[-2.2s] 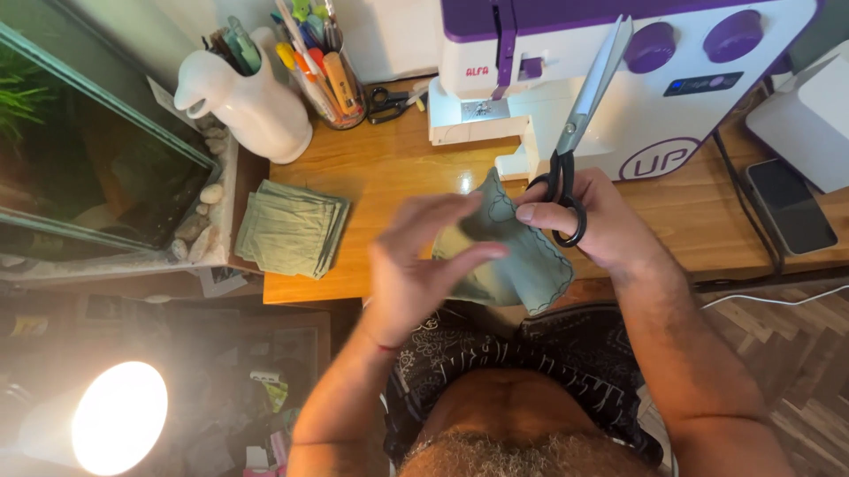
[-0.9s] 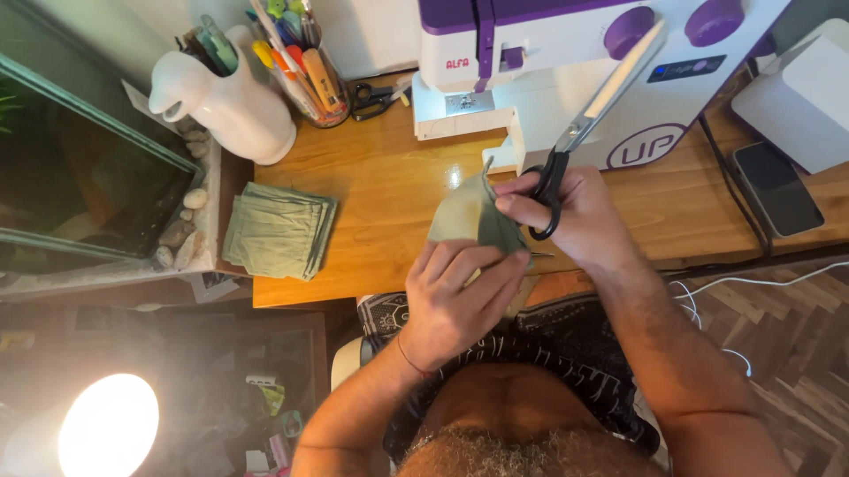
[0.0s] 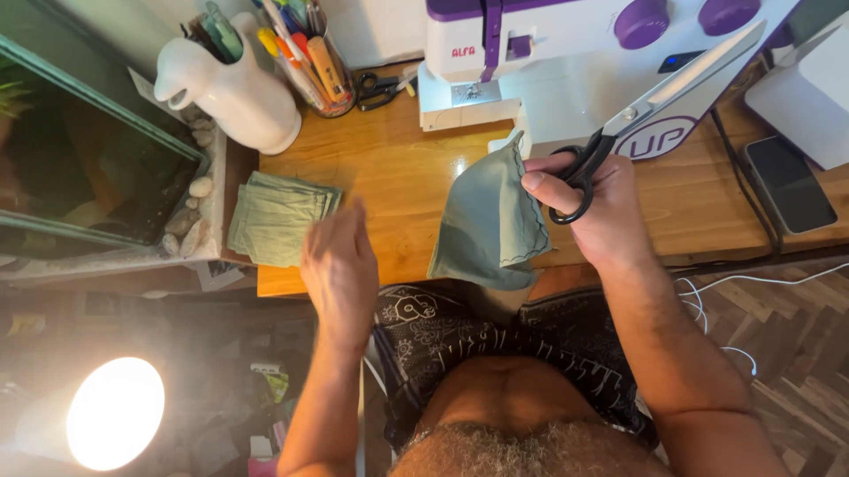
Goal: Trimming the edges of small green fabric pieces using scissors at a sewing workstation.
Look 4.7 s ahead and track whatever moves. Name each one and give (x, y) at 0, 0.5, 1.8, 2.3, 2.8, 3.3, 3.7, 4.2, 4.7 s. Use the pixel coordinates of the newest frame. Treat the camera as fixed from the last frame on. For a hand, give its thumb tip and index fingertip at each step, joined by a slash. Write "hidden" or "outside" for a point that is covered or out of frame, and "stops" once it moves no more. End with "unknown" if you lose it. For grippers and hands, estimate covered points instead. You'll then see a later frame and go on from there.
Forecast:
large black-handled scissors: (624, 119) (612, 137) (494, 229) (459, 229) (449, 236) (451, 241) (455, 233) stops
stitched green fabric pouch: (488, 223) (475, 212) (322, 209) (323, 211) (328, 212) (333, 211) (331, 212) (333, 212) (326, 215)
left hand: (363, 214)/(370, 212) (503, 239)/(497, 236) (390, 286)/(360, 276) (372, 273)/(368, 275) (371, 275)/(369, 275) (369, 271)/(369, 274) (369, 268)/(366, 279) (369, 268)/(367, 278) (362, 275)/(363, 283)
right hand: (521, 176)/(526, 161) (503, 183)/(511, 170) (518, 269)/(548, 229) (484, 213)/(510, 203) (467, 235)/(499, 206) (467, 238)/(492, 212) (481, 239)/(501, 203) (470, 241)/(496, 207) (471, 246)/(505, 205)

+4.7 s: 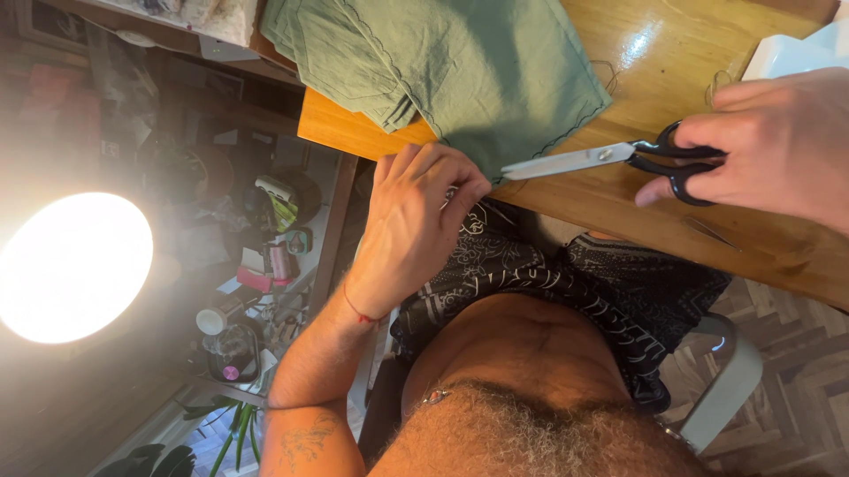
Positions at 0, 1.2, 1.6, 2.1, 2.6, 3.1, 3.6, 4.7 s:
large black-handled scissors: (610, 155) (622, 145) (682, 132) (751, 131) (759, 150) (654, 26) (655, 7) (831, 219)
stitched green fabric pouch: (484, 69) (486, 26) (486, 26) (486, 26) (486, 26) (486, 26) (486, 26) (572, 306)
left hand: (482, 184)/(475, 192) (363, 237)/(377, 222) (455, 169)/(445, 157) (523, 209)/(510, 172) (537, 216)/(529, 208) (517, 222)/(521, 217) (578, 251)/(579, 217) (691, 181)/(819, 133)
right hand: (634, 194)/(729, 162) (645, 197)/(726, 165) (688, 202)/(725, 160) (672, 202)/(708, 222) (653, 208)/(659, 189) (570, 111)/(550, 102) (570, 118)/(565, 100) (730, 269)/(742, 252)

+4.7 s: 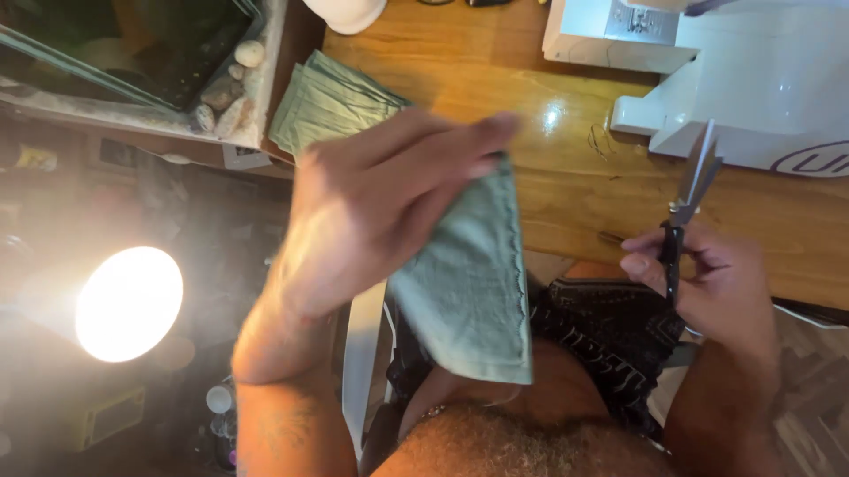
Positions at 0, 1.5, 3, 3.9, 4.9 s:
large black-handled scissors: (682, 212) (645, 223) (641, 344) (623, 326) (623, 323)
stitched green fabric pouch: (467, 272) (501, 189) (496, 188) stops
metal tweezers: (616, 241) (784, 191) stops
left hand: (490, 169)/(503, 128) (515, 205)/(502, 206) (583, 294)/(564, 278) (577, 279)/(575, 287) (563, 285)/(560, 282)
right hand: (629, 262)/(634, 248) (575, 271)/(585, 243) (703, 381)/(684, 415) (680, 353)/(675, 387) (631, 373)/(688, 362)

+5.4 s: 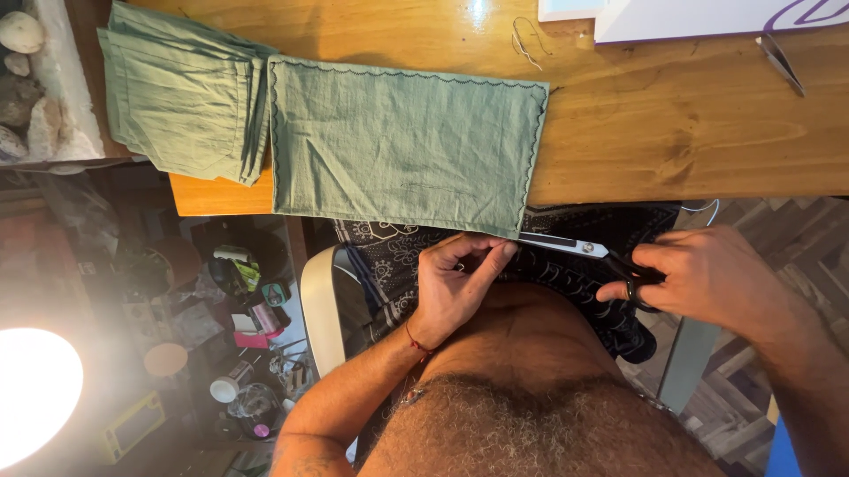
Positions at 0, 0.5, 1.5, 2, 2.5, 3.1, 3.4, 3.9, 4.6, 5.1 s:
large black-handled scissors: (590, 249) (658, 249) (569, 101) (579, 95) (677, 162) (609, 232) (617, 224) (616, 240) (616, 229) (613, 230)
left hand: (509, 249)/(507, 245) (493, 258)/(478, 264) (481, 242)/(478, 242) (266, 277)/(270, 274) (437, 184)/(450, 174) (539, 201)/(531, 138) (541, 208)/(537, 140) (542, 204)/(550, 155) (540, 206)/(533, 148) (540, 206)/(538, 151)
right hand: (616, 288)/(668, 278) (649, 329)/(669, 306) (537, 197)/(528, 197) (547, 195)/(532, 197) (631, 240)/(693, 234) (596, 266)/(659, 260) (608, 258)/(672, 250) (615, 270)/(680, 271) (606, 262)/(670, 255) (608, 263)/(673, 277)

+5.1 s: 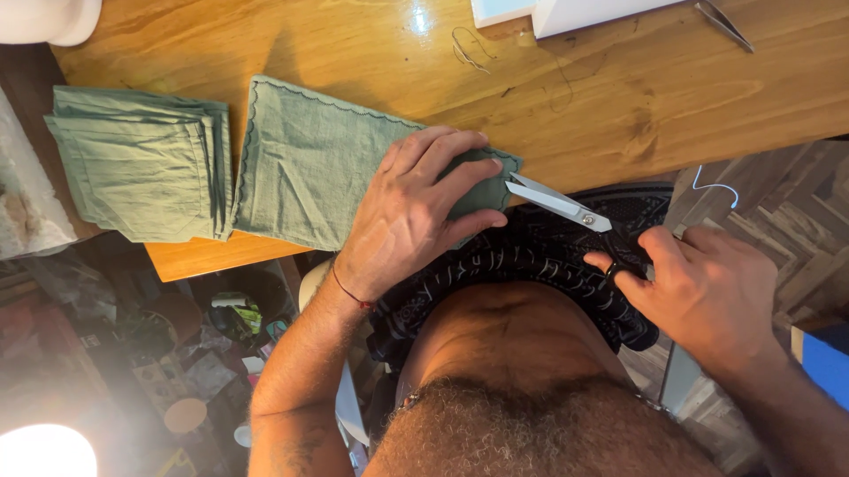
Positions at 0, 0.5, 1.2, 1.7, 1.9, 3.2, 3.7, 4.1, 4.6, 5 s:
large black-handled scissors: (592, 220) (629, 207) (626, 214) (609, 218) (598, 209) outside outside outside outside outside
stitched green fabric pouch: (366, 170) (365, 170) (370, 173) (372, 172) (370, 175) (379, 205) (406, 163) (359, 156) (475, 378) (485, 375)
left hand: (508, 218)/(495, 165) (506, 216)/(495, 167) (508, 177)/(511, 191) (486, 181)/(490, 175) (487, 181)/(492, 176) (443, 294)/(390, 254) (374, 244)/(371, 228) (321, 228)/(323, 231) (425, 411)/(445, 399) (399, 304)/(437, 282)
right hand: (593, 253)/(658, 257) (619, 246)/(678, 248) (615, 248)/(679, 245) (605, 251)/(671, 242) (600, 243)/(664, 237) outside outside unknown

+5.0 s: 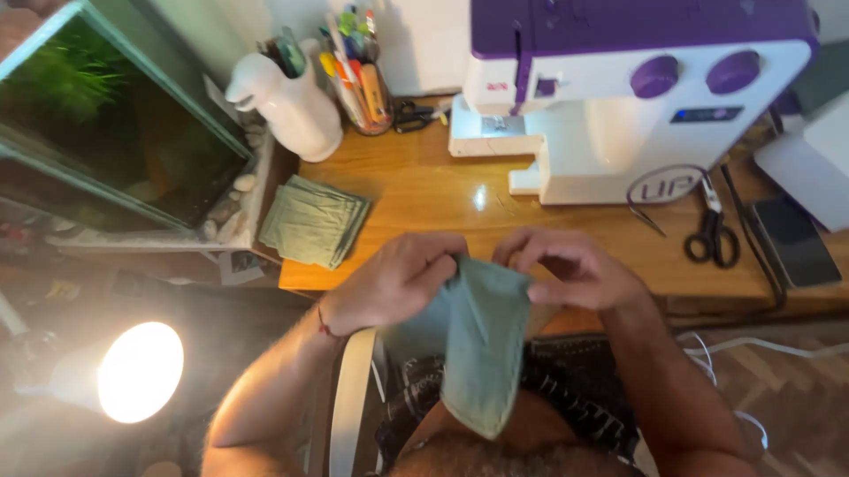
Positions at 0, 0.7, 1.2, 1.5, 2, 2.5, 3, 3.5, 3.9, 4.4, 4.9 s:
stitched green fabric pouch: (484, 338) (521, 312) (504, 309) (497, 312) (493, 296) (472, 256) (457, 234) (467, 242) (470, 274) (484, 292) (504, 295)
left hand: (447, 263)/(468, 264) (498, 276)/(500, 276) (494, 273)/(504, 270) (488, 262)/(499, 276) (484, 243)/(492, 250) (467, 204)/(471, 205) (447, 177)/(451, 176) (458, 188)/(462, 190) (468, 237)/(473, 242) (456, 245)/(465, 256) (457, 235)/(471, 245)
right hand: (524, 290)/(507, 276) (530, 254)/(513, 239) (528, 257)/(514, 247) (527, 271)/(518, 257) (520, 248)/(514, 246) (503, 227)/(500, 227) (495, 217)/(493, 216) (512, 225)/(508, 223) (505, 229)/(505, 223) (518, 237)/(519, 230) (556, 245)/(554, 232)

